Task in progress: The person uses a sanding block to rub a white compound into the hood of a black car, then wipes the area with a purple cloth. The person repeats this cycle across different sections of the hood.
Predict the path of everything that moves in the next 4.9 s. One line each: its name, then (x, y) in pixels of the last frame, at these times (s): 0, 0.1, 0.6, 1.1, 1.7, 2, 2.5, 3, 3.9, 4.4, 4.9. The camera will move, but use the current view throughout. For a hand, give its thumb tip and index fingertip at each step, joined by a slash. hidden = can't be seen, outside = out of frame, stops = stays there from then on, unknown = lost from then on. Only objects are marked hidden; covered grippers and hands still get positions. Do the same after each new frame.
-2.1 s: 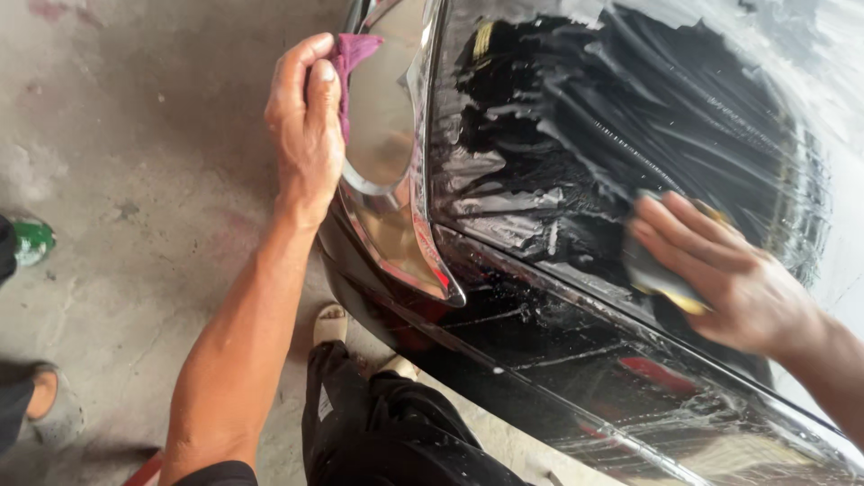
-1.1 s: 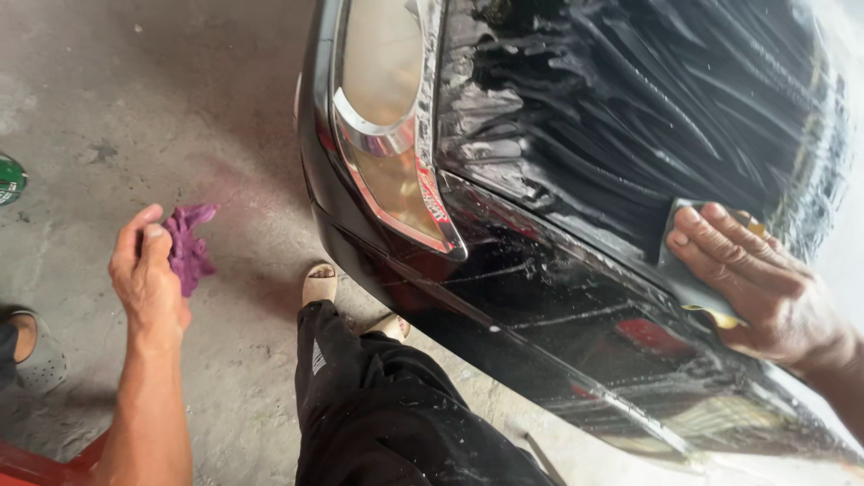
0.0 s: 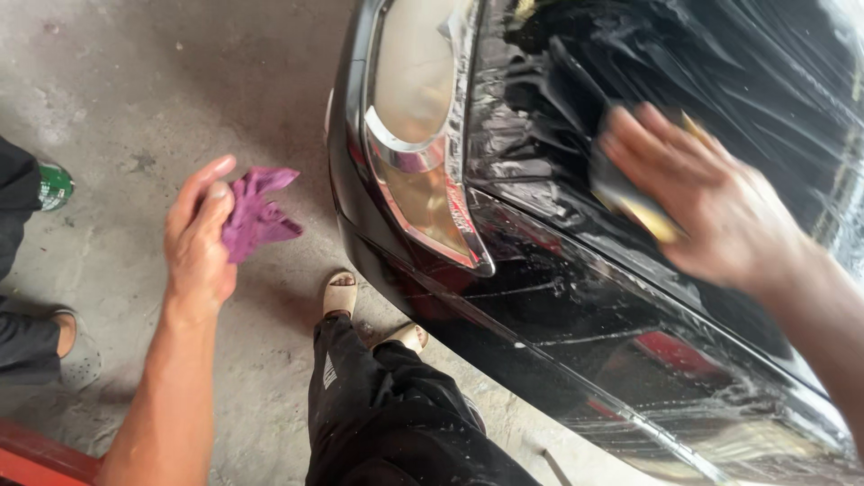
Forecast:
purple cloth: (255, 212) (221, 227) (271, 181) (398, 80) outside outside (742, 7) (742, 7) (742, 7) (742, 7) outside
yellow sanding block with gray sandpaper: (639, 193) (690, 242) (647, 195) (565, 56) outside outside outside outside (587, 163) (791, 299) (769, 309)
left hand: (222, 189)/(229, 164) (192, 201)/(199, 176) (229, 162)/(237, 123) (381, 47)/(398, 11) (818, 0)/outside (774, 168)/(834, 114) outside outside (566, 156)/(627, 116) (647, 105)/(714, 59) (687, 122)/(754, 99)
right hand: (635, 201)/(609, 139) (671, 244)/(649, 185) (634, 204)/(620, 131) (579, 85)/(602, 22) (850, 355)/outside outside outside outside (584, 198)/(677, 194) (779, 277)/(852, 302) (765, 279)/(770, 320)

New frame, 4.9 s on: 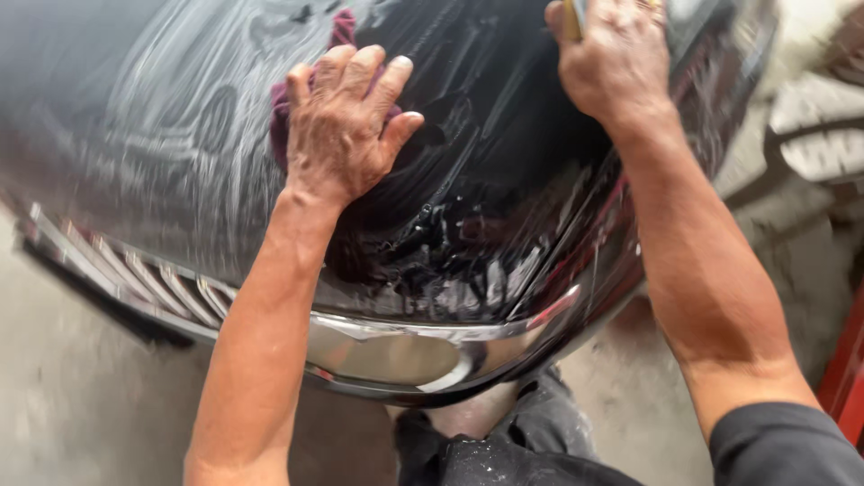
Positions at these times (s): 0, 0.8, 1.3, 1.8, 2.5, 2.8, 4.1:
purple cloth: (300, 105) (304, 87) (316, 43) (320, 43) (314, 41) (317, 44) (305, 46)
yellow sanding block with gray sandpaper: (579, 16) (546, 140) (571, 130) (618, 110) outside (519, 244) (473, 297)
left hand: (420, 123)/(399, 66) (425, 90)/(396, 37) (447, 70)/(431, 2) (460, 72)/(446, 4) (451, 75)/(440, 6) (454, 75)/(441, 7) (419, 61)/(425, 9)
right hand: (552, 25)/(586, 10) (515, 143)/(588, 123) (549, 127)/(617, 118) (595, 100)/(654, 94) outside (491, 234)/(556, 215) (444, 300)/(501, 303)

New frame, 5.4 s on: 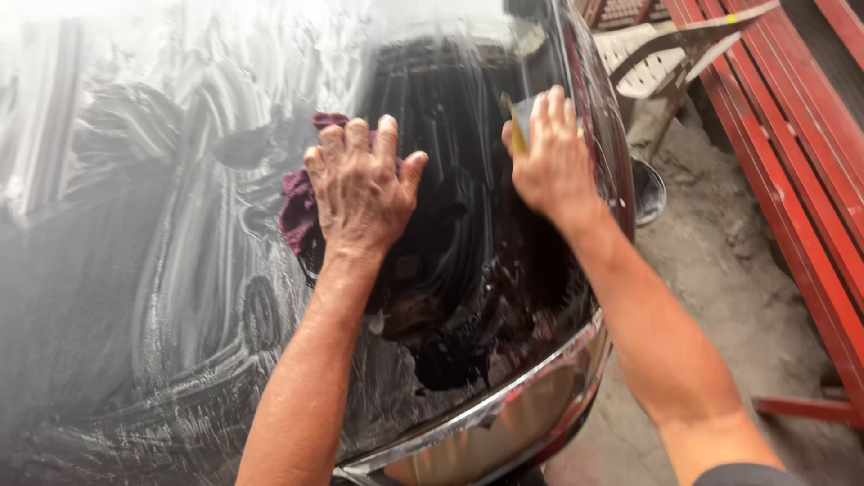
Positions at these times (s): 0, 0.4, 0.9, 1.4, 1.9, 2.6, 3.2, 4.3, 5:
purple cloth: (308, 193) (313, 187) (329, 167) (344, 152) (346, 157) (323, 186) (243, 229) (258, 224) (257, 269)
yellow sanding block with gray sandpaper: (527, 121) (511, 155) (502, 113) (499, 150) (494, 197) (445, 346) (415, 302) (395, 264) (426, 321)
left hand: (423, 156)/(384, 119) (426, 149)/(389, 123) (434, 137)/(402, 116) (443, 122)/(409, 96) (445, 124)/(411, 104) (425, 138)/(398, 125) (354, 192)/(336, 173) (362, 185)/(337, 155) (373, 243)/(341, 218)
right hand: (505, 126)/(545, 91) (490, 177)/(505, 126) (486, 146)/(508, 99) unknown

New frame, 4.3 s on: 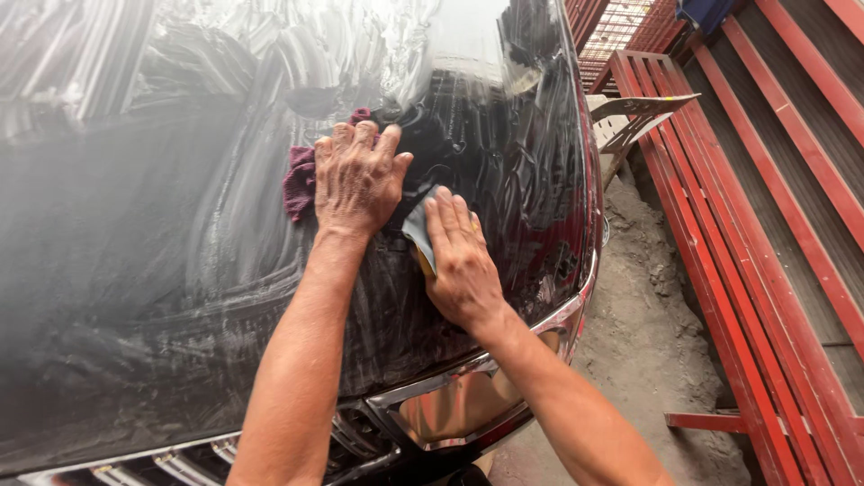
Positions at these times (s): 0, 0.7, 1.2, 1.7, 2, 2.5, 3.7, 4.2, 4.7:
purple cloth: (309, 175) (309, 212) (287, 171) (282, 158) (278, 151) (277, 153) (269, 152) (261, 155) (306, 150)
yellow sanding block with gray sandpaper: (424, 231) (442, 286) (413, 276) (409, 254) (414, 178) (422, 136) (430, 282) (524, 311) (645, 482)
left hand: (408, 157)/(392, 127) (413, 206)/(392, 179) (383, 154)/(361, 124) (381, 152)/(363, 132) (379, 146)/(359, 122) (378, 144)/(357, 118) (361, 149)/(349, 125) (352, 155)/(342, 127) (435, 247)/(426, 185)
right hand: (427, 261)/(439, 216) (453, 280)/(453, 231) (415, 280)/(426, 229) (407, 258)/(420, 214) (407, 200)/(421, 156) (413, 156)/(423, 116) (420, 283)/(462, 237) (515, 313)/(527, 291) (637, 479)/(642, 459)

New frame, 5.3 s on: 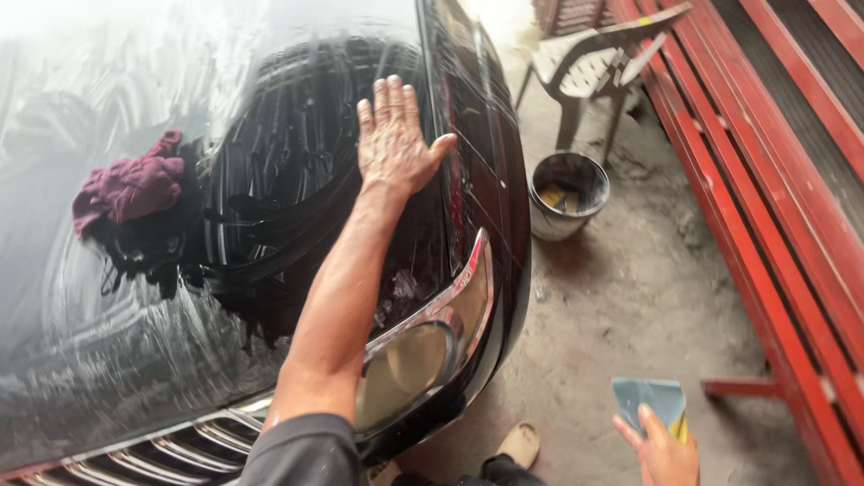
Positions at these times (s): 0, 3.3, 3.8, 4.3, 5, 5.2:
yellow sanding block with gray sandpaper: (651, 408) hidden (580, 173) outside (374, 54) (356, 85)

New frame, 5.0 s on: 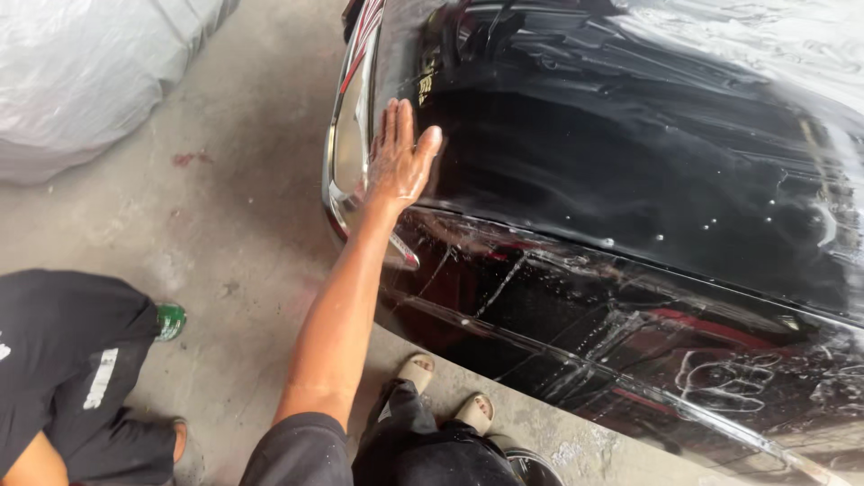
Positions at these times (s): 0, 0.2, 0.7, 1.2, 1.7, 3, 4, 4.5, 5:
yellow sanding block with gray sandpaper: (714, 283) (666, 242) (566, 157) (668, 160) (479, 101) (610, 99) (540, 59) (470, 48) (616, 90)
left hand: (437, 130)/(402, 94) (405, 160)/(392, 135) (402, 171)/(401, 150) (414, 176)/(406, 153) (422, 177)/(416, 156) (446, 155)/(427, 114) stops
right hand: (769, 208)/(799, 169) (750, 225)/(778, 182) (582, 183)/(574, 132) (659, 180)/(652, 131) (483, 119)/(474, 82) (602, 111)/(614, 73) (528, 71)/(520, 39) (462, 57)/(465, 19) (609, 101)/(621, 60)

